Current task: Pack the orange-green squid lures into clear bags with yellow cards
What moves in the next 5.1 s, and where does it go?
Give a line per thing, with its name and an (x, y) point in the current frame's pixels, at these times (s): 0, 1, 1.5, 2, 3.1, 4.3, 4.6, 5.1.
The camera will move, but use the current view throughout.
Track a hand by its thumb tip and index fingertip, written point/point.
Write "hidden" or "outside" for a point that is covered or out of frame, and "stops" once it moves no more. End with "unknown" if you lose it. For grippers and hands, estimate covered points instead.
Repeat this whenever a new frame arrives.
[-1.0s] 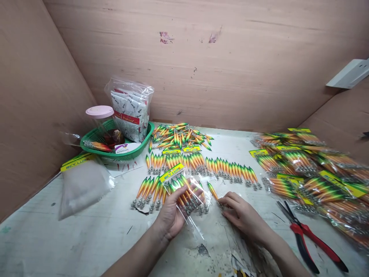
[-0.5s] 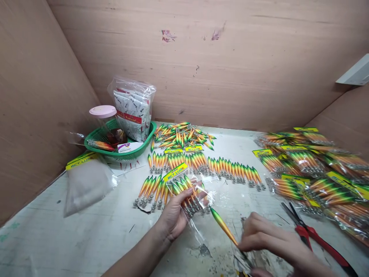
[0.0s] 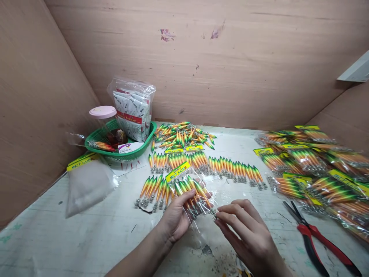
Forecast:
clear lure bag with yellow card: (190, 194) (222, 170) (219, 162) stops
clear lure bag with yellow card: (89, 183) (89, 183) (87, 180) hidden (186, 182) (172, 185) (175, 186) (175, 197)
orange-green squid lure: hidden (206, 194) (206, 194) (206, 194) (198, 191) (171, 190) (169, 191) (172, 191)
orange-green squid lure: hidden (201, 194) (201, 194) (201, 194) hidden (199, 192) (214, 195) (215, 193)
left hand: (196, 190)/(202, 188) (156, 186)/(164, 183) (85, 178)/(70, 188) unknown
right hand: (224, 221)/(218, 217) (238, 168)/(237, 167) (231, 165)/(229, 164) (219, 200)/(216, 199) (214, 214)/(202, 209) (210, 208)/(203, 207) (212, 208)/(208, 208) (214, 208)/(214, 207)

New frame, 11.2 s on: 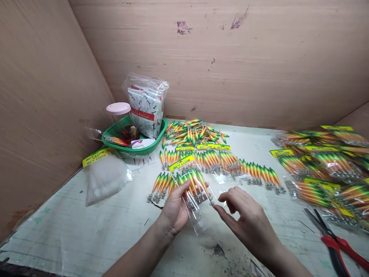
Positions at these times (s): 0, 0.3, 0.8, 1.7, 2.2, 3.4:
clear lure bag with yellow card: (192, 189) (200, 190) (222, 217) (221, 202) (218, 202) (220, 205)
left hand: (191, 181)/(198, 179) (200, 188)/(207, 187) (220, 222)/(199, 197) (220, 234)/(215, 208) (214, 230)/(203, 212) (207, 232)/(208, 212)
right hand: (218, 203)/(224, 206) (227, 213)/(223, 213) (249, 246)/(253, 257) (245, 232)/(242, 233) (216, 240)/(219, 246) (316, 230)/(313, 227)

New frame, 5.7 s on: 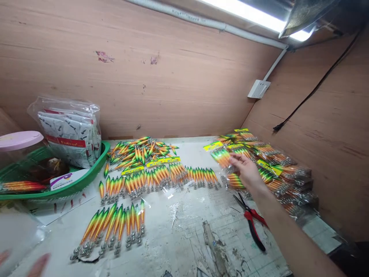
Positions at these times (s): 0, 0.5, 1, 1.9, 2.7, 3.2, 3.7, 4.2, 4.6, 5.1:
clear lure bag with yellow card: (158, 175) (158, 175) (158, 175) (158, 180) (171, 229) (170, 231) (168, 228) (170, 228) (167, 235) (169, 242)
right hand: (229, 157)/(229, 157) (236, 153)/(241, 150) (190, 209)/(187, 208) (159, 201)/(159, 202) (208, 250)/(208, 257) (205, 262)/(201, 247) (176, 258)/(175, 243) (201, 261)/(191, 255) (197, 268)/(190, 273) (192, 267)/(190, 275)

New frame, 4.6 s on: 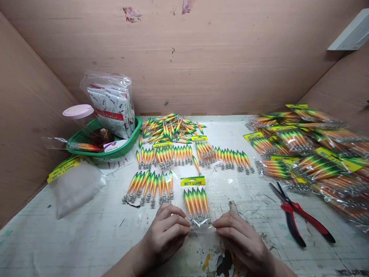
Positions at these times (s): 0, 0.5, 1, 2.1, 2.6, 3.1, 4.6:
clear lure bag with yellow card: (205, 151) (205, 151) (205, 151) (205, 151) (205, 151) (205, 151) (202, 205)
clear lure bag with yellow card: (196, 202) (196, 207) (195, 207) (202, 199) (319, 114) (294, 115) (294, 115)
right hand: (224, 235)/(218, 237) (218, 232)/(216, 237) (215, 228)/(215, 234) (216, 220)/(214, 208) (336, 108)/(349, 107) (227, 170)/(221, 162) (204, 251)/(200, 256)

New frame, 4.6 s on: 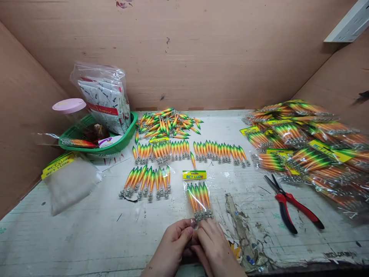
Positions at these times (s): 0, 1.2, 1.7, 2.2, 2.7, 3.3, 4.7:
clear lure bag with yellow card: (198, 198) (195, 206) (188, 194) stops
left hand: (196, 228)/(197, 226) (177, 244)/(186, 223) (190, 219)/(198, 197) (190, 220)/(200, 196) (189, 221)/(199, 197) (190, 219)/(200, 196) (188, 228)/(198, 199)
right hand: (200, 241)/(196, 246) (264, 224)/(255, 206) (203, 215)/(197, 211) (204, 214)/(199, 212) (203, 213)/(196, 209) (201, 213)/(197, 211) (209, 221)/(206, 217)

